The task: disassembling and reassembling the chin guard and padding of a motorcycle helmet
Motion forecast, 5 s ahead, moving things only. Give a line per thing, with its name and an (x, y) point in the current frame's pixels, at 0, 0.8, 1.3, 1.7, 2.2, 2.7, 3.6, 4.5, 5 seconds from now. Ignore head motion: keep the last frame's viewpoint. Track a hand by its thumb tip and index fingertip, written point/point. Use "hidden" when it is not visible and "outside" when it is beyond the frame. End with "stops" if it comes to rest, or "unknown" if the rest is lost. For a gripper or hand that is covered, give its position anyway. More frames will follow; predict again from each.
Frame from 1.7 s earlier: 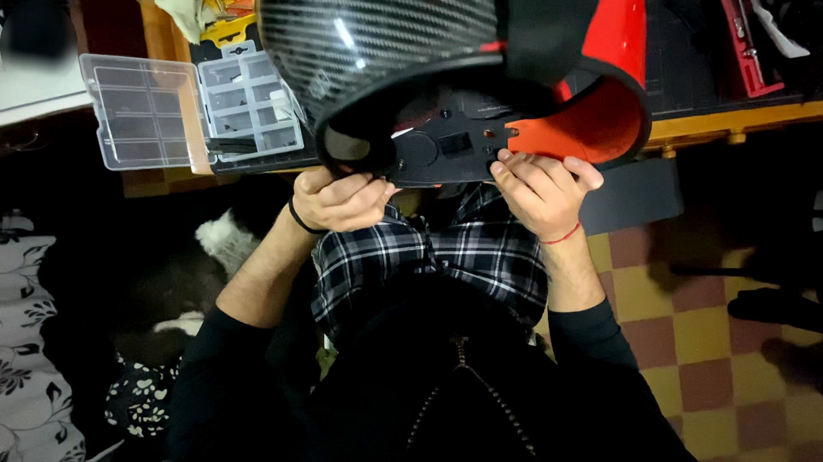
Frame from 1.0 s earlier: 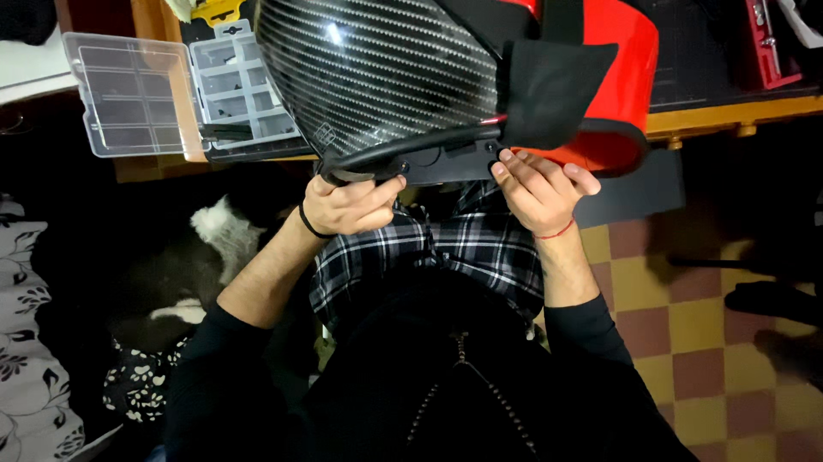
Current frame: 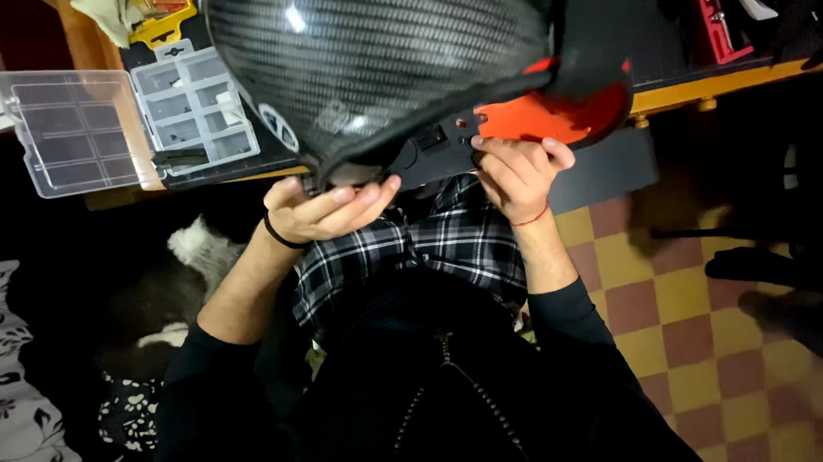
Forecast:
carbon-fibre and red motorcycle helmet: (411, 77) (407, 62) (403, 64) (383, 57) (380, 53) (372, 57) (378, 39) (405, 49) (408, 59)
left hand: (363, 187)/(399, 185) (423, 160)/(423, 132) (426, 134)/(414, 109) (393, 112)/(373, 97) (308, 108)/(270, 89) (295, 108)/(270, 87) (300, 130)/(282, 105) (337, 163)/(346, 153) (356, 182)/(373, 173)
right hand: (476, 172)/(484, 156) (456, 145)/(479, 142) (453, 147)/(475, 145) (419, 138)/(448, 139) (401, 135)/(419, 116) (412, 116)/(416, 104) (413, 142)/(428, 121) (471, 149)/(464, 157) (480, 158)/(475, 164)

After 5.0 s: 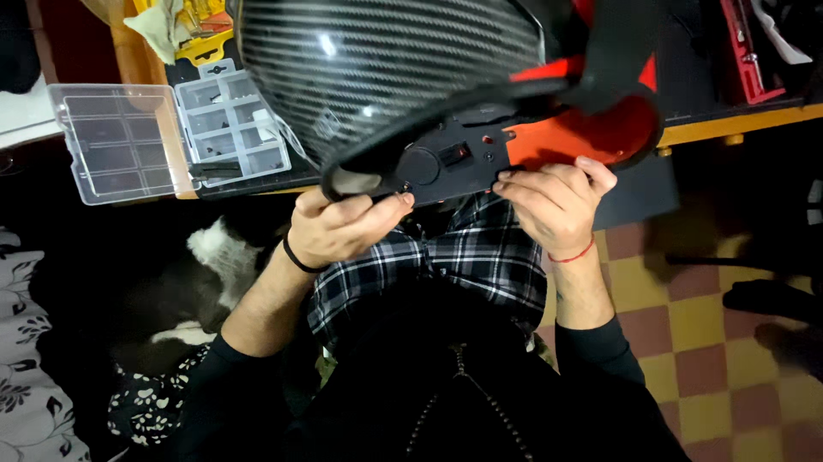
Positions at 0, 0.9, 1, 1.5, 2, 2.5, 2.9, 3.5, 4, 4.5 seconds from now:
carbon-fibre and red motorcycle helmet: (444, 87) (442, 90) (439, 93) (442, 105) (440, 100) (454, 79) (445, 67) (439, 62) (451, 78) (444, 76)
left hand: (386, 204)/(403, 195) (368, 199)/(388, 189) (363, 199)/(381, 187) (377, 195)/(393, 187) (386, 196)/(387, 197) (368, 156)/(379, 166) (371, 115)/(384, 130) (408, 137)/(396, 127) (398, 185)/(421, 163) (476, 183)/(476, 146)
right hand: (507, 184)/(502, 189) (500, 183)/(490, 190) (498, 186)/(486, 193) (496, 184)/(496, 198) (496, 181)/(493, 187) (507, 147)/(498, 151) (510, 108)/(504, 115) (481, 126)/(500, 121) (502, 160)/(524, 137) (517, 153)/(510, 155)

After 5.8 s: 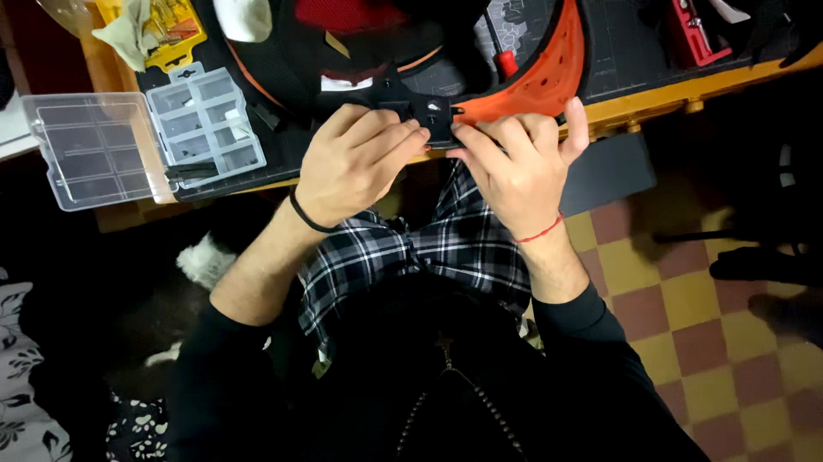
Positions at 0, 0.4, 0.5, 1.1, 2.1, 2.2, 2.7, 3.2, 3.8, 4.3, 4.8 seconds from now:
carbon-fibre and red motorcycle helmet: (399, 62) (401, 61) (405, 62) (399, 45) (393, 54) (400, 55) (391, 57) (387, 49) (383, 44) (390, 36) (391, 39)
left hand: (418, 146)/(427, 132) (423, 149)/(428, 135) (434, 148)/(430, 135) (422, 134)/(430, 124) (421, 135)/(433, 114) (428, 139)/(440, 118) (409, 134)/(426, 125) (421, 127)/(425, 123) outside outside (432, 129)/(427, 113)
right hand: (456, 146)/(463, 125) (457, 140)/(457, 133) (457, 137)/(460, 132) (448, 117)/(449, 113) (447, 134)/(464, 108) (448, 128)/(461, 108) (454, 110)/(452, 123) (453, 107)/(451, 115) (443, 120)/(447, 120) (447, 96)/(444, 105) (452, 93)/(443, 100)

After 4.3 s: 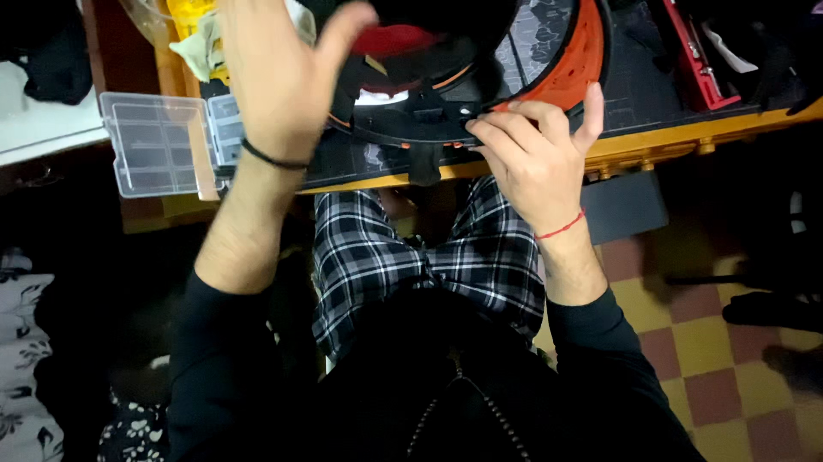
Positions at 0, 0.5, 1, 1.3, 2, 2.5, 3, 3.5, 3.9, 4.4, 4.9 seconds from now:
carbon-fibre and red motorcycle helmet: (431, 62) (432, 64) (424, 68) (436, 69) (430, 67) (434, 66) (445, 48) (440, 52) (440, 50) (423, 42) (419, 44)
left hand: (372, 13)/outside (463, 144)/(460, 130) (461, 142)/(465, 134) (402, 148)/(400, 135) (363, 127)/(398, 127) (380, 136)/(387, 117) (367, 117)/(380, 123) (397, 149)/(391, 121) (400, 149)/(405, 140) outside (327, 16)/outside
right hand: (477, 117)/(474, 125) (483, 114)/(473, 121) (489, 115)/(476, 122) (494, 114)/(484, 123) (488, 121)/(477, 131) (492, 111)/(483, 120) (493, 109)/(494, 112) (506, 109)/(503, 106) (507, 119)/(522, 88) (518, 81)/(536, 47) (474, 163)/(465, 149)

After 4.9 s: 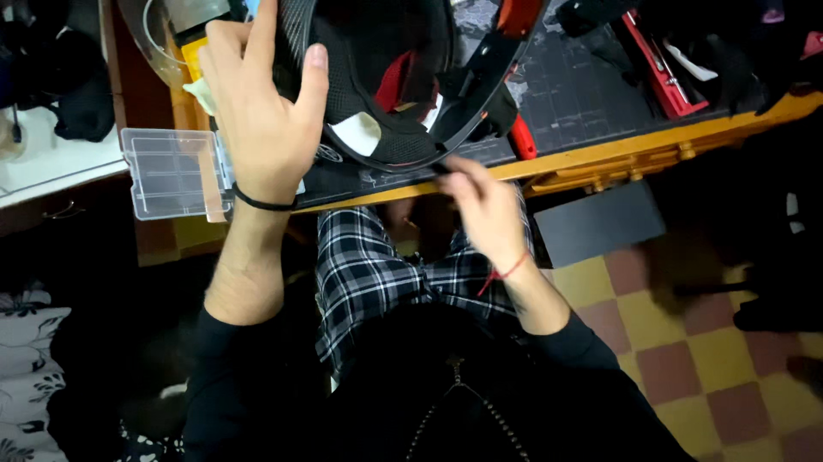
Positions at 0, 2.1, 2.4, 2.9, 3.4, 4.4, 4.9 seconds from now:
carbon-fibre and red motorcycle helmet: (401, 71) (378, 93) (390, 93) (392, 90) (416, 83) (484, 86) (495, 106)
left hand: (318, 51)/outside (240, 130)/(209, 74) (259, 121)/(216, 65) (348, 143)/(279, 110) (309, 47)/(289, 4) (385, 24)/(384, 23) (404, 37)/(415, 28)

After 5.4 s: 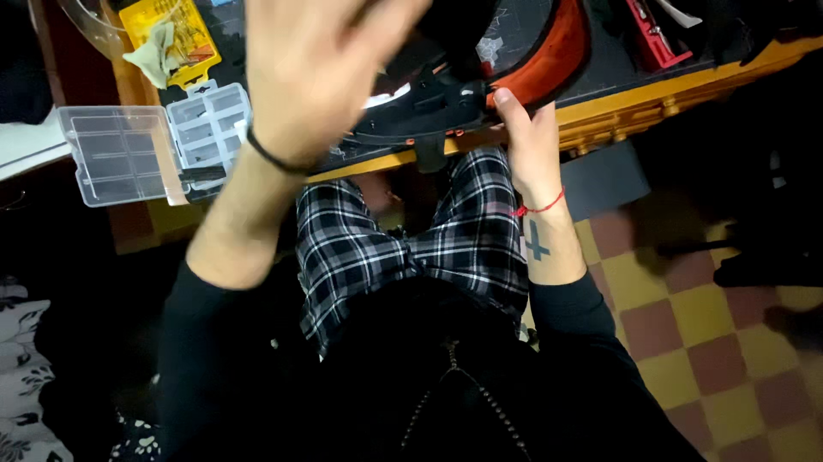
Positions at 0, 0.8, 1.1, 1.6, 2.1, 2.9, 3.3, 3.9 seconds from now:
carbon-fibre and red motorcycle helmet: (431, 62) (406, 48) (402, 51) (401, 46) (387, 40) (402, 68) (397, 72) (395, 65)
right hand: (504, 92)/(504, 86) (494, 105)/(547, 88) (444, 131)/(442, 112) (447, 117)/(434, 109) (444, 118)/(456, 98) (463, 138)/(473, 131) (462, 130)/(472, 126) (437, 135)/(462, 106)

